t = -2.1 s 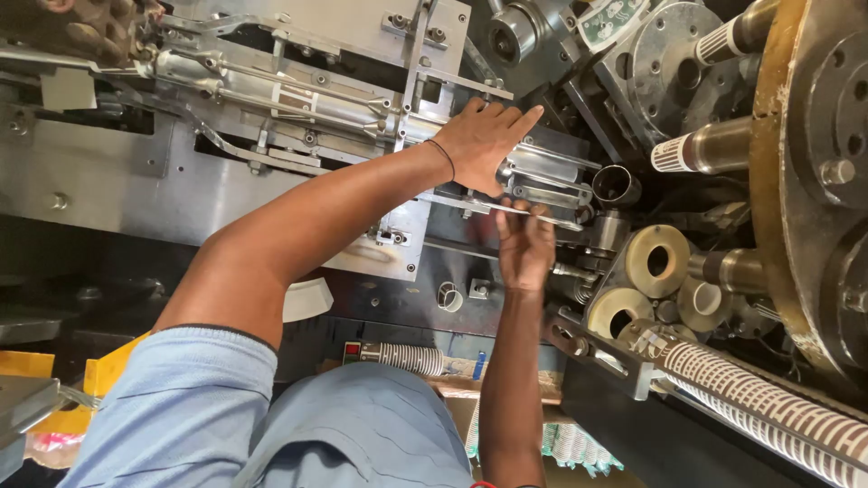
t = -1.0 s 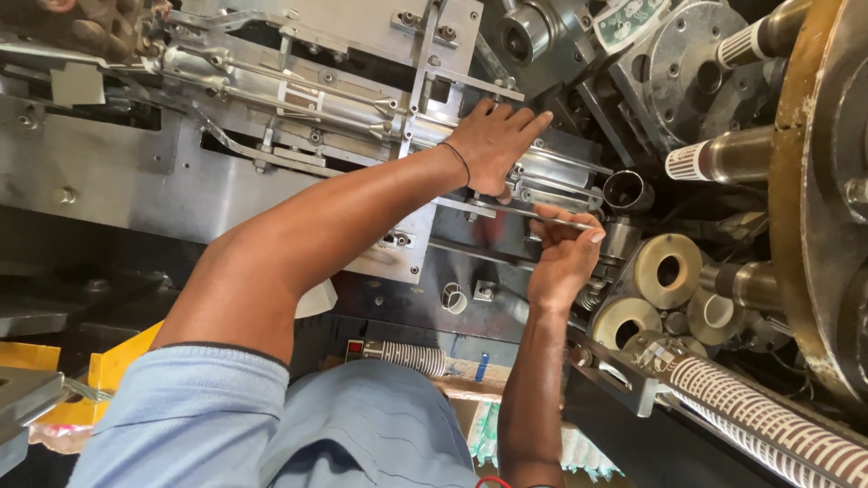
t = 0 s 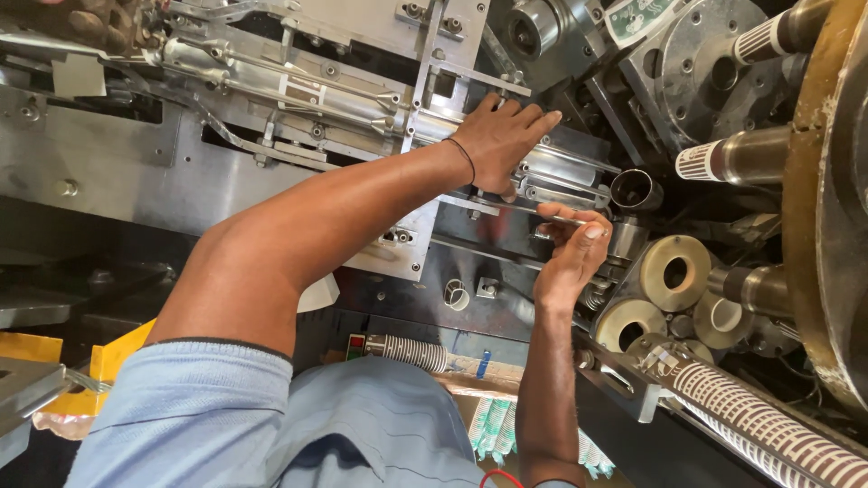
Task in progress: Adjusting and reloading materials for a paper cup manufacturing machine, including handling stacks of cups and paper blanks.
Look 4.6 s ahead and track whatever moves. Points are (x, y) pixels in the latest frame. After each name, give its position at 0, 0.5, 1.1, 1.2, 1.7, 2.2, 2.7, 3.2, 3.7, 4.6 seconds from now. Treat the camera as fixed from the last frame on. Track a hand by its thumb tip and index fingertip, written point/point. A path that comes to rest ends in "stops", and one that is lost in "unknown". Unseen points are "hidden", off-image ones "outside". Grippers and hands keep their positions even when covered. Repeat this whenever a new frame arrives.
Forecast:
steel open-ended wrench: (548, 216) (559, 219) (505, 241) (504, 238) (509, 259) (558, 236) (546, 243) (533, 233) (526, 222) (525, 226)
left hand: (504, 200)/(556, 110) (502, 198)/(556, 112) (500, 184)/(553, 117) (496, 181)/(553, 118) (493, 187)/(547, 119) (495, 196)/(547, 116) (491, 205)/(571, 112) (484, 194)/(566, 129) stops
right hand: (598, 230)/(578, 215) (570, 218)/(570, 215) (515, 192)/(514, 213) (512, 190)/(508, 207) (525, 203)/(522, 206) (628, 258)/(591, 241) (499, 221)/(512, 208) (481, 215)/(491, 214) (476, 215)/(500, 223) (477, 213)/(499, 224)

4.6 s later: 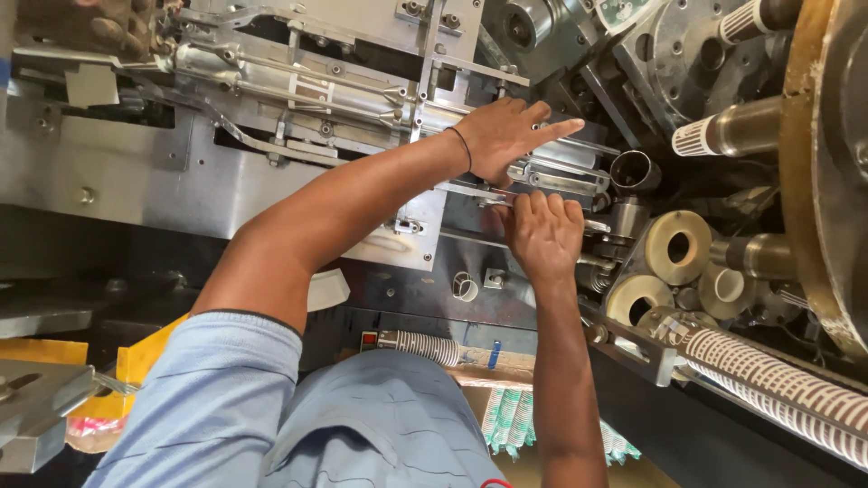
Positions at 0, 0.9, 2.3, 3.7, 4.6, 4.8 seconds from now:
steel open-ended wrench: (545, 214) (403, 281) stops
left hand: (499, 183)/(582, 120) (367, 342)/(365, 313) (345, 369)/(329, 342) (341, 389)/(339, 366) (330, 396)/(330, 371) (331, 398)/(329, 372)
right hand: (497, 204)/(520, 214) (436, 282)/(437, 270) unknown

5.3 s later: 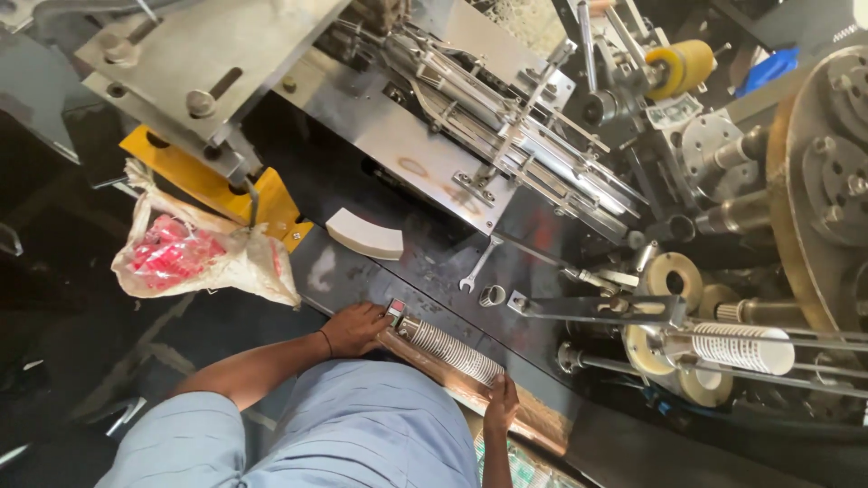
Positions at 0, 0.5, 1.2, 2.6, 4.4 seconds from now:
long stack of patterned paper cups: (454, 352) (453, 350) (446, 346) (446, 340) (442, 328)
short stack of patterned paper cups: (759, 350) (759, 350) (759, 350) (759, 350) outside
left hand: (379, 346)/(391, 318) (377, 345)/(391, 317) (374, 335)/(387, 309) (409, 327)/(423, 302) (450, 361)/(478, 342)
right hand: (501, 375)/(502, 369) (499, 375)/(498, 371) (491, 370)/(490, 366) (487, 363)/(485, 358) outside

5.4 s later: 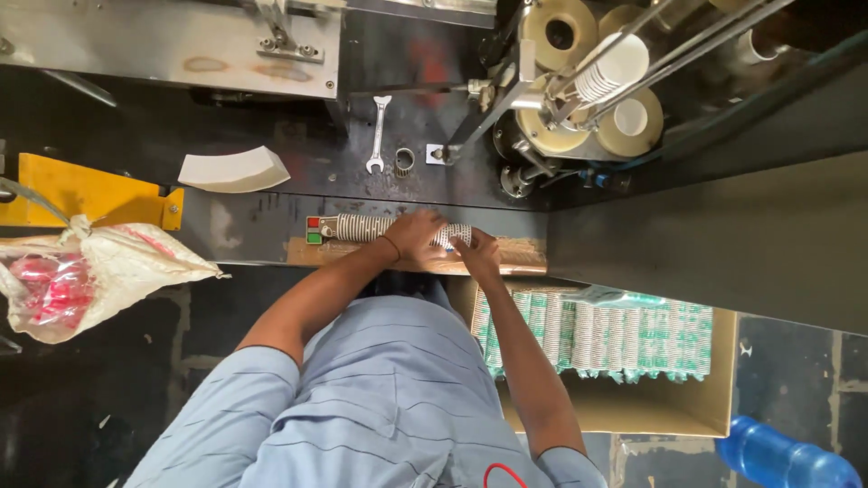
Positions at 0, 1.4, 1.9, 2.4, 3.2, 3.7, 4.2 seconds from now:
long stack of patterned paper cups: (384, 230) (387, 235) (407, 262) (392, 240) stops
short stack of patterned paper cups: (454, 237) (463, 189) stops
clear plastic sleeve with green print: hidden hidden hidden hidden outside (453, 310) (401, 283)
left hand: (442, 254)/(444, 221) (450, 260)/(461, 236) (413, 263)/(422, 229) (480, 304)/(504, 283) (575, 307)/(611, 288) (449, 305)/(452, 296) (389, 264)/(399, 262)
right hand: (451, 239)/(455, 233) (471, 225)/(475, 216) unknown

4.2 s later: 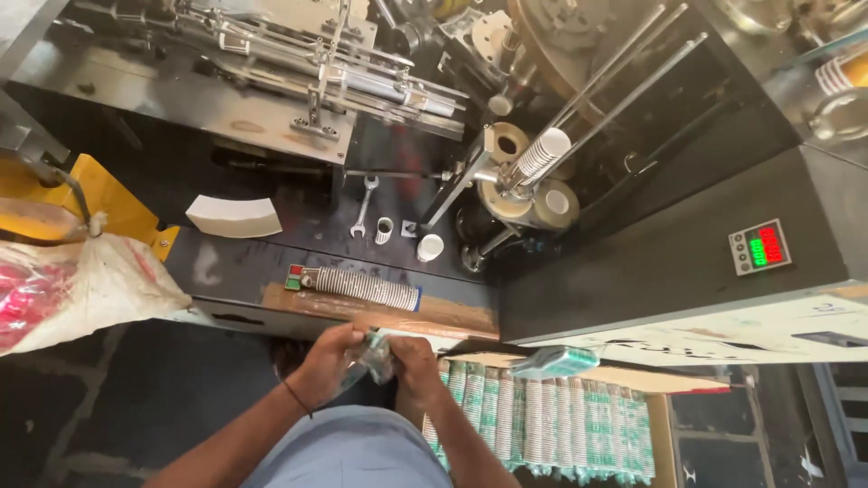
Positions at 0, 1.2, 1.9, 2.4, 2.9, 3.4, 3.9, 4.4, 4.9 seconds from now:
long stack of patterned paper cups: (364, 287) (376, 290) (394, 295) (393, 298) (382, 331) (428, 330) (333, 380) (297, 384) (351, 413)
clear plastic sleeve with green print: (373, 355) (339, 284) (363, 340) (381, 332) (378, 344) (410, 344) (335, 380) (308, 389) (352, 414)
left hand: (363, 337)/(372, 337) (355, 300)/(354, 269) (390, 274)/(395, 275) (385, 279)/(393, 275) (384, 310)/(385, 316) (395, 366)/(411, 339) (362, 386)/(363, 365) (320, 400)/(320, 393) (364, 339)/(365, 340)
right hand: (398, 337)/(386, 347) (390, 317)/(400, 288) (417, 298)/(412, 294) (420, 301)/(412, 301) (405, 323)/(401, 326) (503, 284)/(500, 282) (360, 358)/(361, 353) (337, 390)/(348, 386) (366, 359)/(355, 350)

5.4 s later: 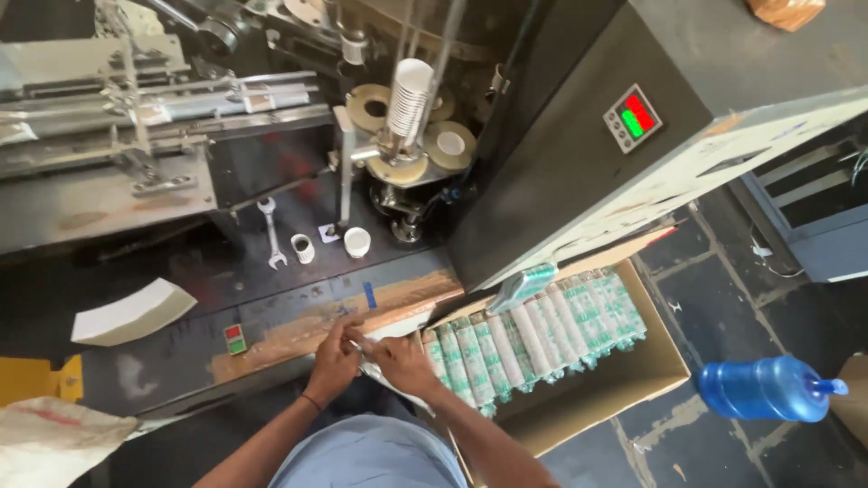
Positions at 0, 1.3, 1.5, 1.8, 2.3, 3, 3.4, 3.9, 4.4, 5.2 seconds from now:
long stack of patterned paper cups: (387, 375) (527, 391) (547, 379) (526, 368) (526, 368) (526, 368) (526, 368) (526, 368) hidden hidden
short stack of patterned paper cups: (357, 243) (357, 243) (357, 243) (357, 243) (382, 247) (257, 366) (291, 369) (352, 348) (324, 367) (286, 377)
medium stack of patterned paper cups: (408, 98) (408, 98) (408, 98) (408, 98) (408, 98) (408, 98) outside (380, 227) (344, 290) (372, 233)
clear plastic sleeve with green print: (387, 375) (527, 391) (547, 379) (526, 368) (526, 368) (526, 368) (526, 368) (526, 368) hidden hidden
left hand: (361, 349)/(366, 335) (479, 400)/(483, 369) (406, 409)/(407, 389) (346, 446)/(345, 431) (311, 420)/(309, 403) (283, 388)/(281, 341) (302, 367)/(307, 341) (350, 342)/(387, 319) (339, 349)/(348, 293) (306, 401)/(301, 353)
right hand: (373, 352)/(362, 346) (520, 397)/(531, 381) (569, 386)/(575, 394) (479, 391)/(489, 397) (370, 259)/(390, 214) (423, 177)/(455, 144) (512, 25)/outside (394, 294)/(374, 236) (366, 337)/(340, 271) (363, 252)/(374, 221)

